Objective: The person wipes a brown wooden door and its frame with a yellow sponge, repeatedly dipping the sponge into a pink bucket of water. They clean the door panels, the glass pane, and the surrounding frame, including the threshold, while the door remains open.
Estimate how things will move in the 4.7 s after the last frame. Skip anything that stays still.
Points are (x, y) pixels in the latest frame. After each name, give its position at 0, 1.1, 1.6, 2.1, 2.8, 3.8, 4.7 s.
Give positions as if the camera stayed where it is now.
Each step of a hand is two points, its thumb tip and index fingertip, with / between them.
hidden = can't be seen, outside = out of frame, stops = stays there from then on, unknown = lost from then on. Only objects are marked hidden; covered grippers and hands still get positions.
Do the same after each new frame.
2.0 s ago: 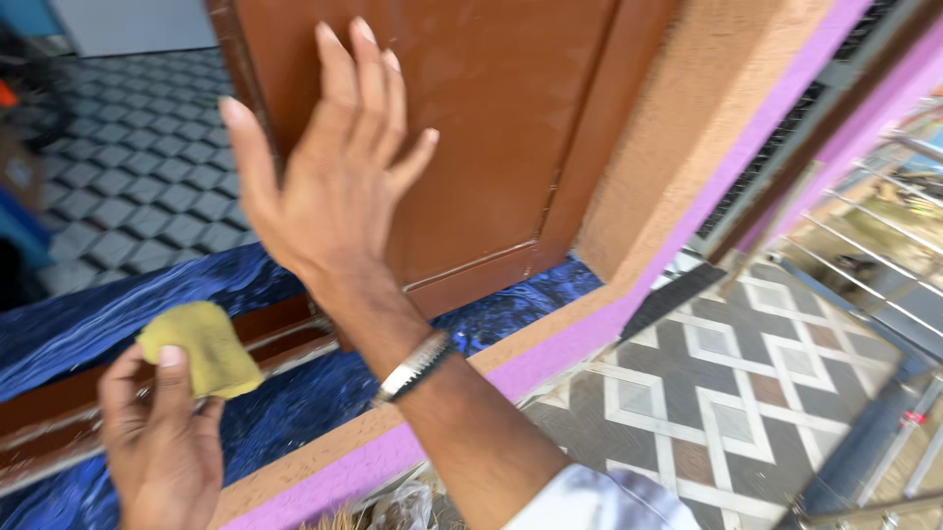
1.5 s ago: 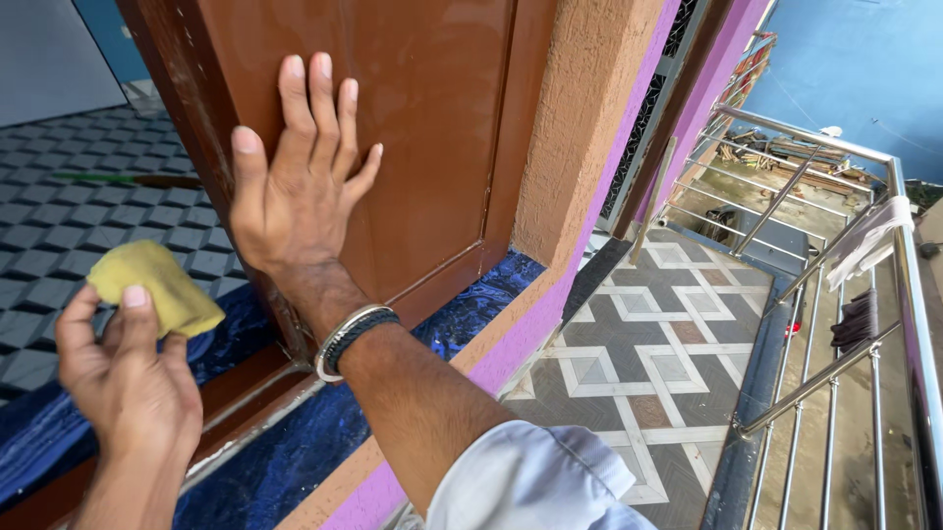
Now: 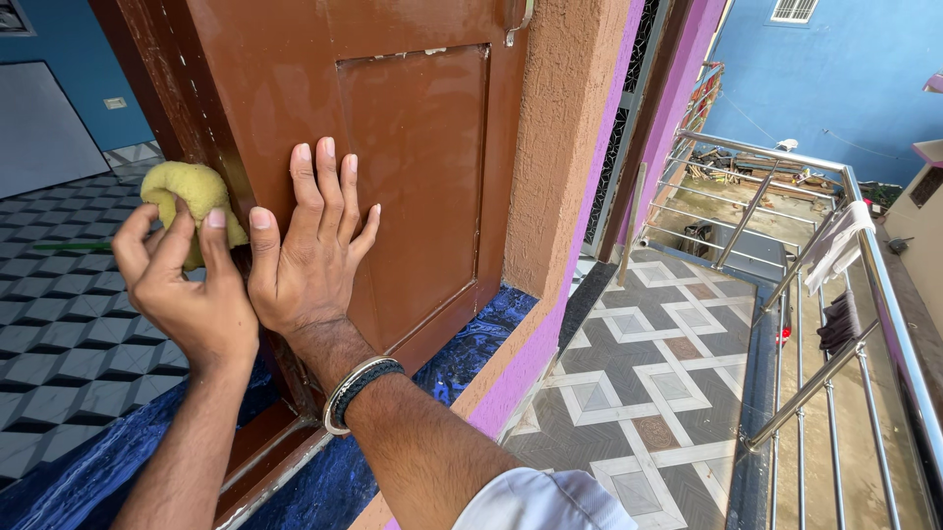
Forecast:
yellow sponge: (192, 203) (199, 220) (146, 105) (213, 248) (219, 269) (214, 253) (230, 286)
left hand: (216, 219)/(193, 204) (208, 241)/(199, 224) (160, 155)/(158, 131) (223, 270)/(214, 253) (245, 288)/(232, 279) (231, 268)/(216, 261) (255, 301)/(244, 298)

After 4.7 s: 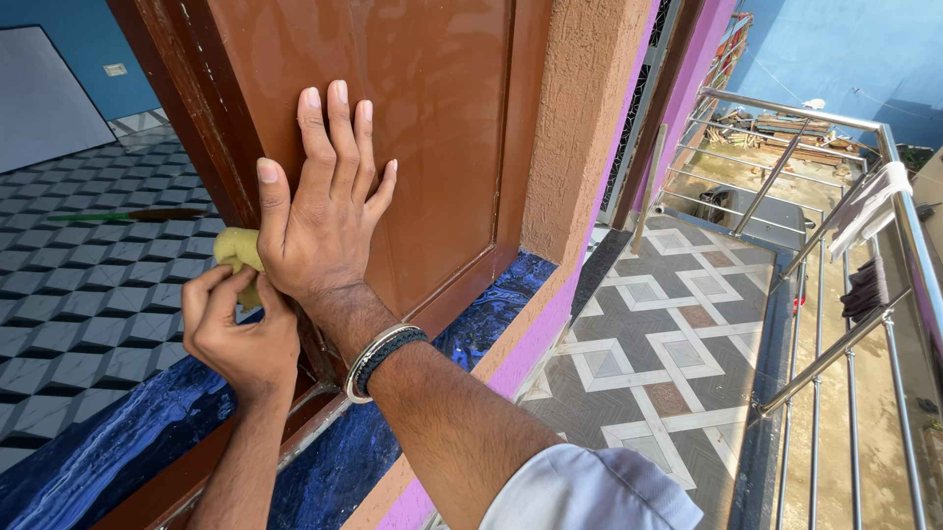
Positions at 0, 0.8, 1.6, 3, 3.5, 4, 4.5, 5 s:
yellow sponge: (240, 256) (254, 276) (221, 212) (184, 164) (149, 88) (180, 168) (213, 162) (228, 213)
left hand: (267, 271)/(256, 269) (272, 298)/(259, 286) (234, 234)/(213, 216) (177, 166)/(195, 160) (124, 66)/(168, 54) (166, 160)/(185, 148) (241, 198)/(233, 187) (254, 235)/(239, 223)

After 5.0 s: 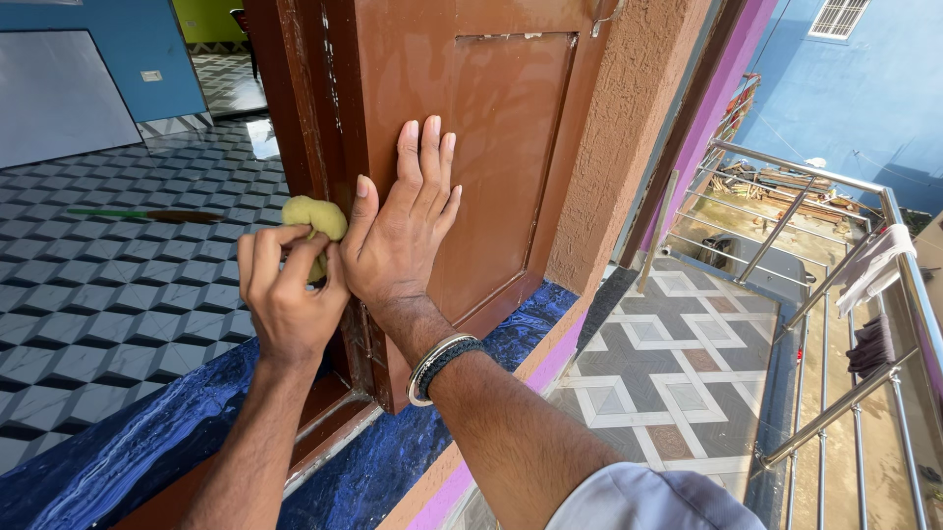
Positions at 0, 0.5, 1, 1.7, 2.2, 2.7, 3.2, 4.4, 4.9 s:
yellow sponge: (314, 224) (307, 198) (316, 248) (334, 317) (340, 342) (343, 381) (293, 300) (324, 359) (326, 378)
left hand: (332, 245)/(323, 233) (333, 221)/(327, 209) (344, 276)/(337, 263) (351, 335)/(350, 322) (360, 366)/(355, 354) (361, 399)/(354, 392) (299, 300)/(281, 301) (346, 387)/(325, 381) (321, 384)/(307, 375)

